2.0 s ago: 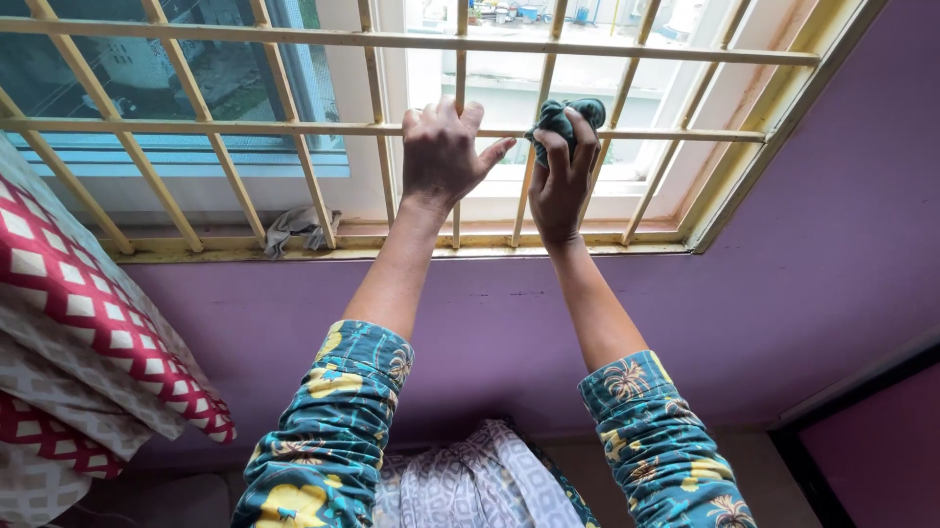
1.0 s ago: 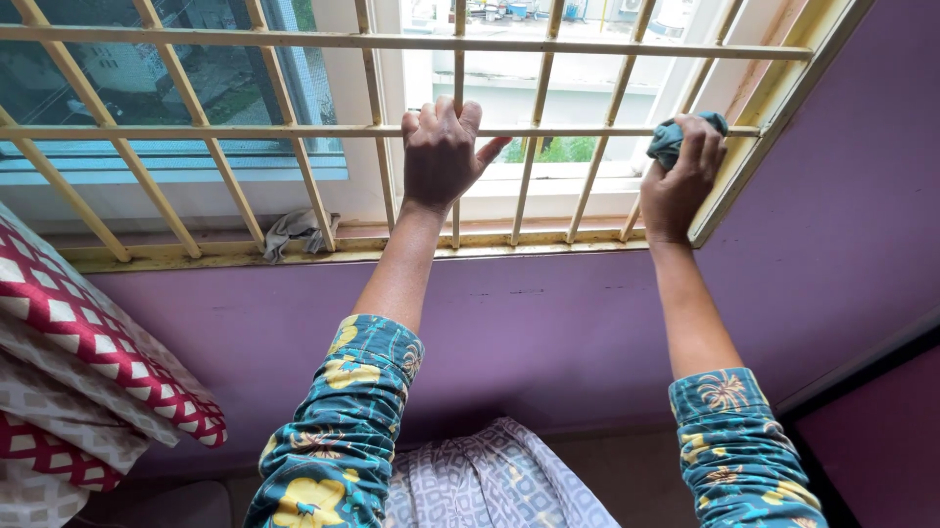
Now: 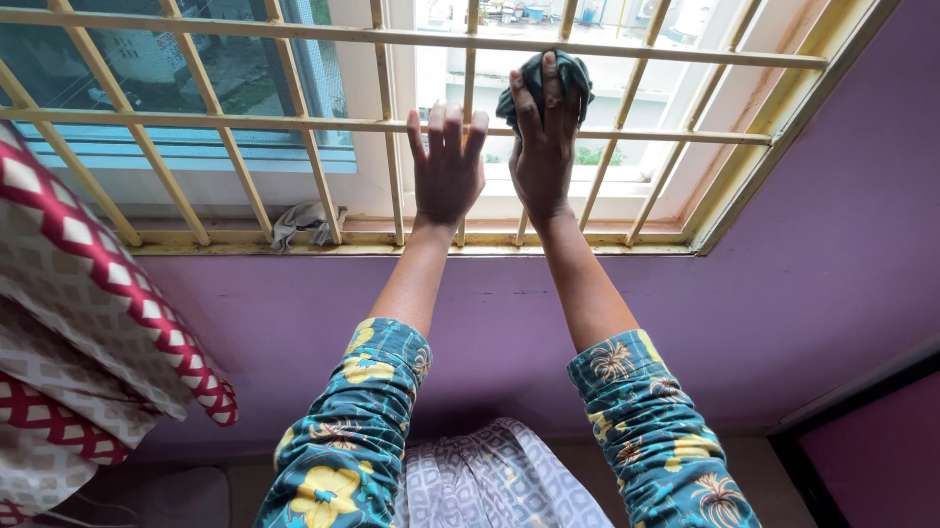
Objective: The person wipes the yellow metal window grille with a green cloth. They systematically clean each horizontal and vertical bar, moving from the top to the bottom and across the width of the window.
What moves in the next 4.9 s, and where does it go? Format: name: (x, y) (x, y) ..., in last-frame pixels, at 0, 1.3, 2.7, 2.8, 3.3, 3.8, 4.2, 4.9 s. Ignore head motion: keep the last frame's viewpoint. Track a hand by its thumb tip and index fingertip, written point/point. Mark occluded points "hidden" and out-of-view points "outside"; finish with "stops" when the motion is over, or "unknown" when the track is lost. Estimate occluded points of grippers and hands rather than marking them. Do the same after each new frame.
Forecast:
green cloth: (546, 91) (640, 125) (608, 199) (599, 215) (598, 223) (697, 50) (450, 75) (466, 75)
left hand: (471, 140)/(478, 112) (463, 161)/(483, 122) (464, 162)/(487, 126) (464, 162)/(487, 125) (463, 163)/(486, 123) (467, 162)/(488, 126) (477, 160)/(480, 128) (476, 162)/(482, 132)
right hand: (523, 109)/(512, 76) (620, 145)/(606, 118) (583, 198)/(603, 183) (580, 212)/(603, 197) (580, 224)/(615, 201) (663, 59)/(681, 26) (453, 107)/(439, 72) (461, 84)/(461, 50)

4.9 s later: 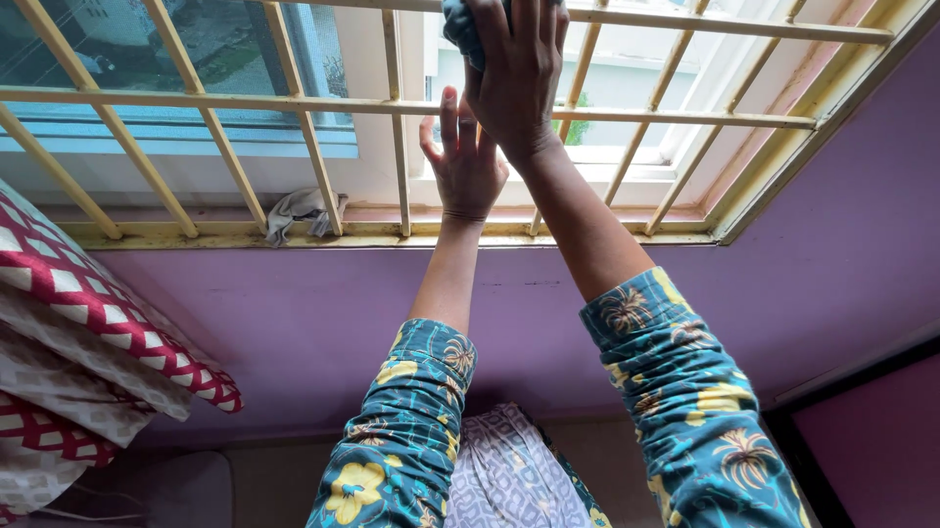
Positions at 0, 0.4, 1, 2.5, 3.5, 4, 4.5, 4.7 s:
green cloth: (482, 25) (628, 35) (812, 38) (299, 6) (394, 109) (459, 168) (486, 185) (566, 145)
left hand: (487, 130)/(497, 95) (479, 132)/(503, 94) (470, 130)/(495, 90) (407, 151)/(366, 88) (366, 142)/(358, 99) (442, 208)/(432, 168) (486, 234)/(477, 195) (495, 226)/(481, 196)
right hand: (475, 36)/outside (600, 36)/(606, 14) (791, 61)/(796, 31) (311, 25)/outside (380, 144)/(353, 109) (449, 189)/(444, 170) (490, 207)/(473, 186) (542, 172)/(528, 143)

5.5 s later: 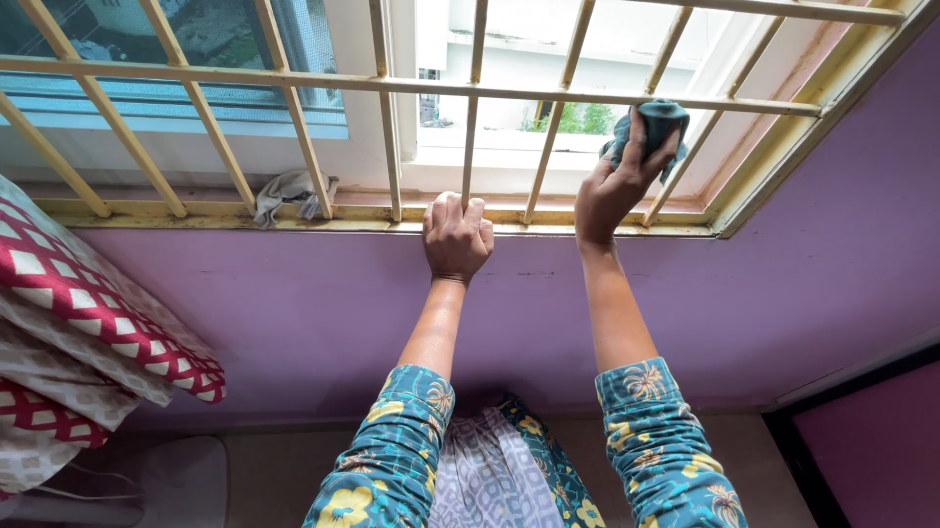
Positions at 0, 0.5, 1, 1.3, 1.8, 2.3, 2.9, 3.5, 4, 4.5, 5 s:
green cloth: (649, 135) (620, 178) (620, 179) (734, 127) (677, 176) (634, 230) (601, 238) (490, 233) (360, 196) (413, 223) (420, 221)
left hand: (477, 217)/(477, 201) (478, 217)/(478, 202) (527, 215)/(545, 178) (544, 201)/(558, 166) (539, 194)/(552, 175) (544, 197)/(552, 186) (538, 236)/(553, 205) (486, 259)/(469, 217) (392, 229)/(383, 203) (431, 255)/(433, 232) (416, 251)/(416, 240)
right hand: (613, 163)/(621, 121) (592, 189)/(588, 165) (602, 191)/(597, 172) (700, 148)/(710, 119) (649, 191)/(652, 166) (642, 245)/(640, 223) (570, 241)/(581, 226) (475, 247)/(479, 229) (481, 201)/(493, 176) (483, 211)/(488, 206) (487, 214)/(490, 208)

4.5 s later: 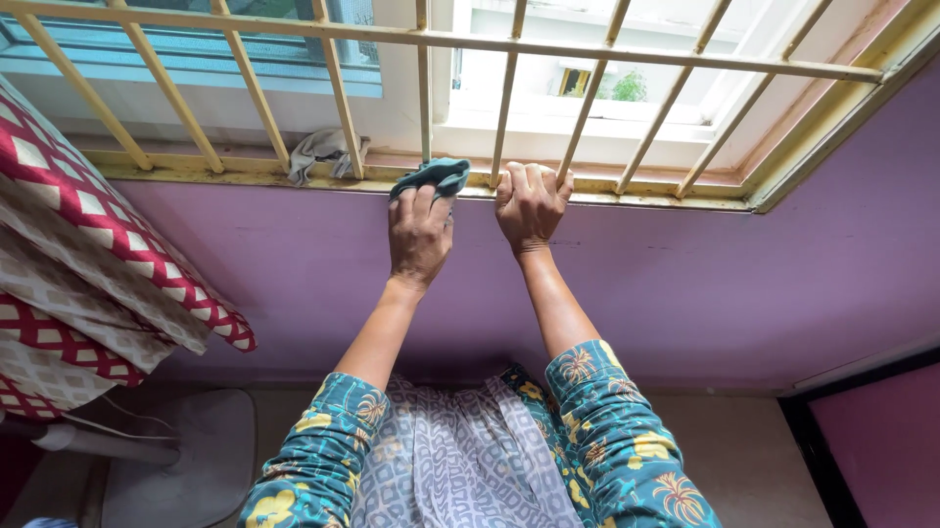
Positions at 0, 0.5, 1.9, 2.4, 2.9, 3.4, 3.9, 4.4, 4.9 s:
green cloth: (433, 179) (441, 177) (343, 131) (418, 74) (410, 76) (480, 124) (507, 87) (516, 168) (613, 101)
left hand: (449, 213)/(453, 190) (435, 207)/(436, 196) (358, 134)/(327, 129) (426, 73)/(398, 58) (433, 89)/(394, 67) (489, 128)/(460, 113) (505, 80)/(470, 53) (511, 181)/(495, 161) (561, 145)/(566, 108)
right hand: (506, 171)/(511, 166) (510, 174)/(513, 168) (504, 177)/(507, 171) (504, 176)/(507, 172) (505, 175)/(507, 170) (503, 177)/(510, 171) (504, 177)/(514, 177) (506, 172)/(513, 167) (599, 95)/(615, 68)

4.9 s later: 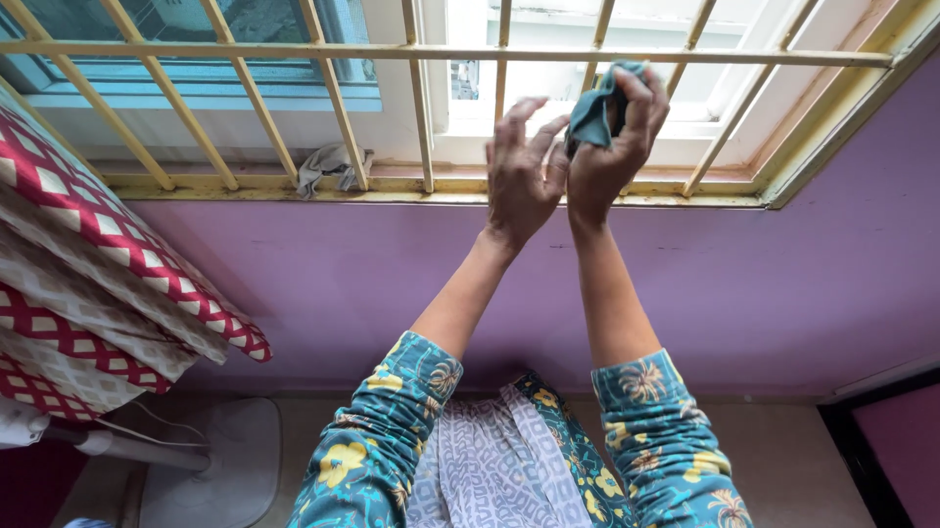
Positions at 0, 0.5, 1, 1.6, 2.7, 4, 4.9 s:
green cloth: (605, 107) (569, 149) (575, 123) (671, 110) (790, 91) (544, 59) (580, 30)
left hand: (557, 153)/(559, 117) (498, 164)/(490, 130) (494, 164)/(490, 133) (495, 160)/(485, 122) (496, 158)/(493, 125) (501, 161)/(498, 132) (501, 160)/(493, 126)
right hand: (592, 101)/(604, 74) (559, 160)/(556, 128) (561, 128)/(557, 112) (651, 122)/(665, 93) (751, 119)/(817, 79) (530, 40)/(525, 11) (558, 68)/(568, 74)

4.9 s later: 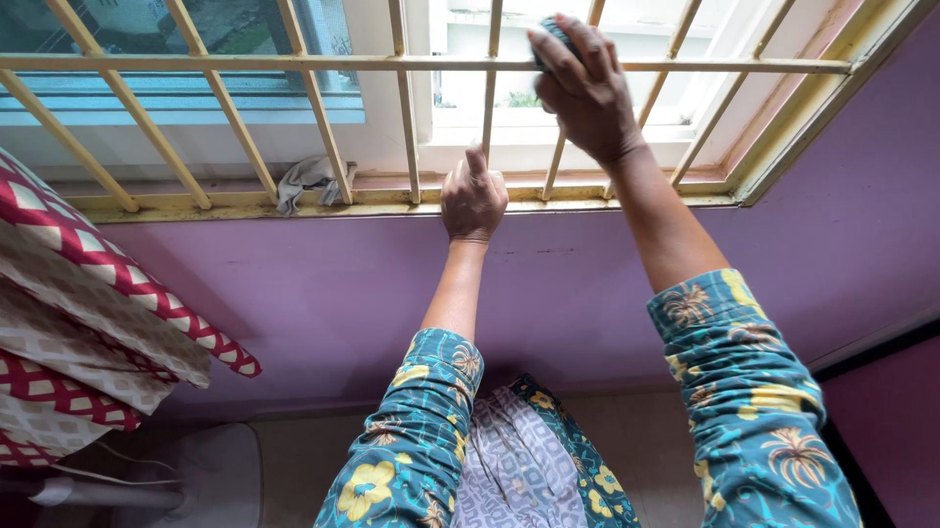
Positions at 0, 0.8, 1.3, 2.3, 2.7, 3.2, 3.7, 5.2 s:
green cloth: (552, 41) (643, 79) (772, 61) (462, 71) (331, 76) (407, 178) (392, 105) (360, 209)
left hand: (481, 168)/(471, 136) (479, 173)/(476, 143) (482, 173)/(479, 148) (494, 174)/(480, 157) (492, 181)/(481, 174) (400, 250)/(411, 245) (408, 101)/(367, 79) (364, 200)/(335, 173)
right hand: (533, 78)/(542, 84) (641, 72)/(643, 59) (774, 71)/(791, 32) (381, 59)/(339, 31) (305, 125)/(271, 115) (395, 221)/(371, 200) (407, 157)/(408, 117) (418, 203)/(429, 197)

